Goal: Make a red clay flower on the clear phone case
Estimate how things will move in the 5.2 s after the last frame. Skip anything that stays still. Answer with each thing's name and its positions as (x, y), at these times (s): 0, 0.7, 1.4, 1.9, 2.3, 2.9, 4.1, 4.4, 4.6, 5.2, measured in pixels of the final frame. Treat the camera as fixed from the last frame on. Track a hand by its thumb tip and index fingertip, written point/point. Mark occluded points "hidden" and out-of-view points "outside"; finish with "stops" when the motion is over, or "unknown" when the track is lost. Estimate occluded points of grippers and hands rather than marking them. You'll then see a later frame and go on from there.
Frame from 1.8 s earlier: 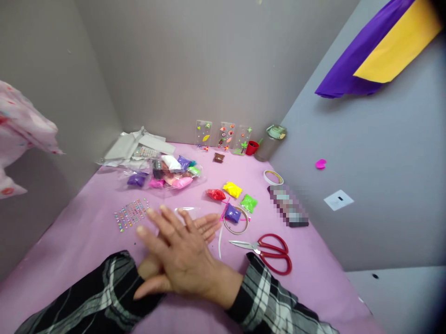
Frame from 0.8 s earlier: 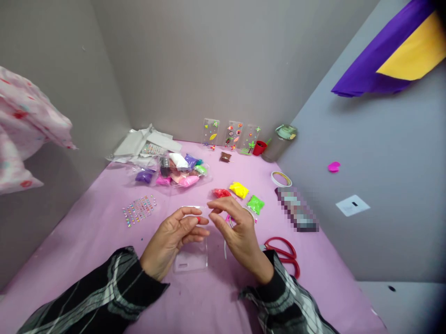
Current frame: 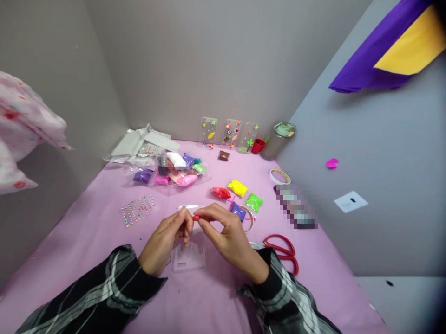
small red clay piece: (196, 218) (195, 218) (196, 217) (200, 217) (196, 219) (193, 223) (190, 223) (184, 206) (184, 206) (188, 209)
left hand: (190, 208)/(191, 234) (188, 206)/(186, 228) (189, 211)/(195, 228) (197, 226)/(198, 209) (192, 221)/(198, 213) (193, 221)/(197, 218) (189, 222)/(192, 224) (181, 205)/(182, 205) (185, 205)/(189, 203) (190, 210)/(193, 206)
right hand: (199, 221)/(192, 218) (195, 221)/(188, 216) (200, 220)/(190, 211) (201, 214)/(194, 220) (198, 216)/(192, 223) (196, 219)/(193, 225) (194, 224)/(196, 226) (202, 217)/(195, 217) (203, 215)/(196, 210) (200, 215)/(201, 208)

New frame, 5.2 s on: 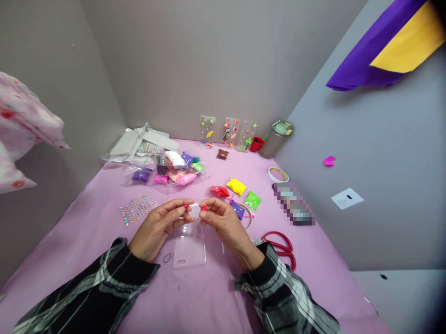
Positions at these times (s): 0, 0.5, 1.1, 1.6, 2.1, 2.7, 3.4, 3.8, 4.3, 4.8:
small red clay ball: (205, 208) (199, 210) (218, 196) (215, 198) (220, 195) (219, 205) stops
left hand: (188, 208)/(192, 204) (185, 202)/(186, 209) (187, 205)/(178, 216) (190, 208)/(190, 205) (185, 202)/(182, 220) (191, 211)/(188, 212) (192, 210)/(188, 217) (192, 211)/(191, 210) (189, 206)/(186, 221) (189, 209)/(192, 213)
right hand: (199, 213)/(200, 206) (199, 211)/(198, 207) (216, 194)/(216, 202) (213, 198)/(212, 197) (218, 194)/(218, 201) (221, 204)/(220, 205) (203, 210)/(198, 212) (199, 211)/(205, 227) (200, 210)/(209, 224) (201, 208)/(207, 223)

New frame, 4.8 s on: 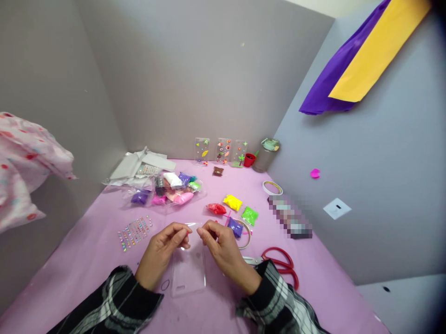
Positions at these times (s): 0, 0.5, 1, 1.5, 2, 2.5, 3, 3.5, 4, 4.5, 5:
small red clay piece: (187, 231) (188, 235) (188, 233) (188, 241) (194, 238) (195, 242) (194, 246) (194, 242) (195, 237) (193, 239) (195, 242)
left hand: (187, 230)/(190, 234) (191, 234)/(190, 232) (191, 233)/(191, 230) (189, 230)/(186, 253) (194, 242)/(192, 235) (194, 243)/(196, 243) (197, 246)/(199, 242) (193, 244)/(197, 244) (190, 238)/(195, 241) (191, 239)/(198, 237) (194, 243)/(199, 243)
right hand: (199, 228)/(205, 244) (202, 227)/(202, 236) (233, 188)/(232, 188) (193, 243)/(193, 237) (195, 237)/(197, 242) (196, 237)/(197, 248) (194, 242)/(196, 250) (199, 232)/(197, 248) (202, 229)/(197, 242) (195, 238)/(195, 246) (196, 244)/(197, 245)

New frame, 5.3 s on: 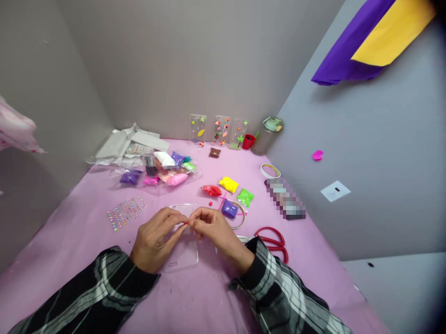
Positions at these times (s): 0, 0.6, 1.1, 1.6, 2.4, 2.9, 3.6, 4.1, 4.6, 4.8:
small red clay piece: (187, 224) (186, 222) (184, 218) (182, 214) (182, 213) (179, 212) (175, 211) (181, 216) stops
small red clay piece: hidden hidden (201, 220) (193, 212) (194, 210) (197, 212) stops
left hand: (183, 223)/(190, 223) (183, 223)/(189, 223) (177, 209)/(173, 222) (182, 213)/(181, 209) (182, 214)/(183, 213) (182, 214)/(177, 221) (178, 210)/(175, 226) (184, 218)/(182, 217) (183, 216)/(183, 216) (181, 213)/(185, 211)
right hand: (191, 226)/(190, 226) (187, 221)/(189, 227) (198, 208)/(198, 224) (192, 217)/(191, 214) (194, 214)/(193, 211) (196, 210)/(199, 217) (195, 211)/(195, 216) (192, 217)/(194, 214) stops

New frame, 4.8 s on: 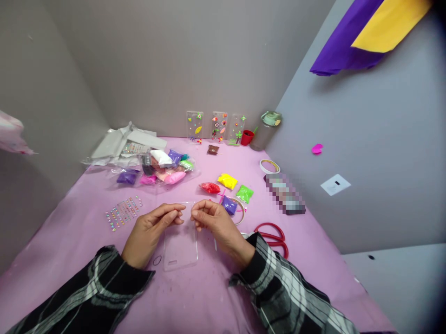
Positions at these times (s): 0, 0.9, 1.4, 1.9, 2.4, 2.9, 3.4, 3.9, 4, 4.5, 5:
small red clay piece: (178, 212) (177, 211) (177, 211) (176, 215) (175, 211) (184, 218) (185, 218) (183, 216) (181, 215) (178, 217) (179, 218)
left hand: (179, 211)/(183, 209) (180, 213)/(175, 218) (181, 214)/(179, 209) (180, 216)/(174, 214) (179, 212)/(179, 209) (182, 219)/(187, 217) (182, 219)/(182, 221) (180, 217)/(182, 219) (181, 218)/(183, 217) (177, 215)/(177, 226) (179, 216)/(177, 225)

